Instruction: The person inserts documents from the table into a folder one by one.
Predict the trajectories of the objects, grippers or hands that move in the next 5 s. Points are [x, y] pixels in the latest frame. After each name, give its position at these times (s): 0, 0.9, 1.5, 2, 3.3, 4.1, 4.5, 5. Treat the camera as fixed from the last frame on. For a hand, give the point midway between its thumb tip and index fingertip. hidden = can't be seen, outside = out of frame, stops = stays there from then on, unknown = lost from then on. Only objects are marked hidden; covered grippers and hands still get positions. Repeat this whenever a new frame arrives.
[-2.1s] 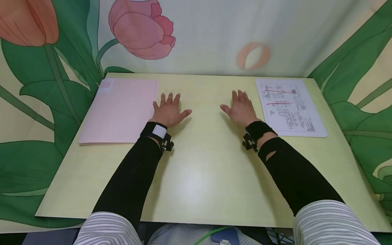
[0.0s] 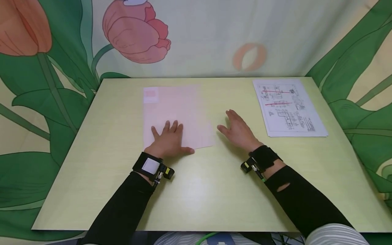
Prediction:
pink folder with metal clip: [175, 117] [198, 116] [200, 113] [188, 120] [182, 127] [192, 130] stops
left hand: [187, 136] [198, 139] [188, 137] [165, 127] [168, 143] [193, 136] [194, 136] unknown
right hand: [221, 119] [227, 129] [233, 123] [226, 140] [239, 152] [216, 139] [202, 138] [202, 138]

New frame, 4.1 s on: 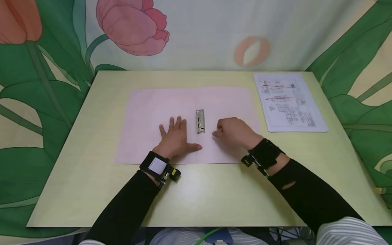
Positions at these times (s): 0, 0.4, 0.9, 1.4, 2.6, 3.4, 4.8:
right hand: [215, 135] [201, 134] [201, 134] [201, 134] [201, 132] [202, 123] [204, 102]

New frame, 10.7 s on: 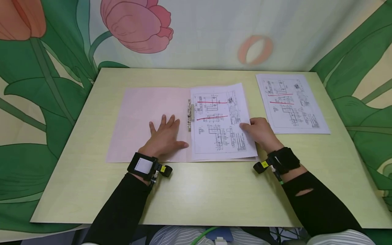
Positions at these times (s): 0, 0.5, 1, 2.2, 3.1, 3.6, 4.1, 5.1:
technical drawing sheet with red lines: [292, 103] [292, 103] [292, 103] [292, 103] [292, 103] [292, 103] [292, 103] [259, 110]
right hand: [240, 126] [245, 126] [245, 127] [246, 127] [262, 120] [271, 124] [274, 121] [246, 123]

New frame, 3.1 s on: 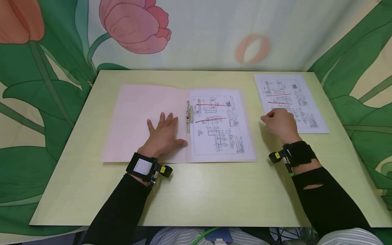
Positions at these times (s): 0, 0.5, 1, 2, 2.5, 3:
technical drawing sheet with red lines: [290, 103] [289, 103] [289, 103] [256, 110] [255, 114] [259, 110]
right hand: [260, 120] [269, 124] [272, 121] [244, 123] [274, 119] [279, 107]

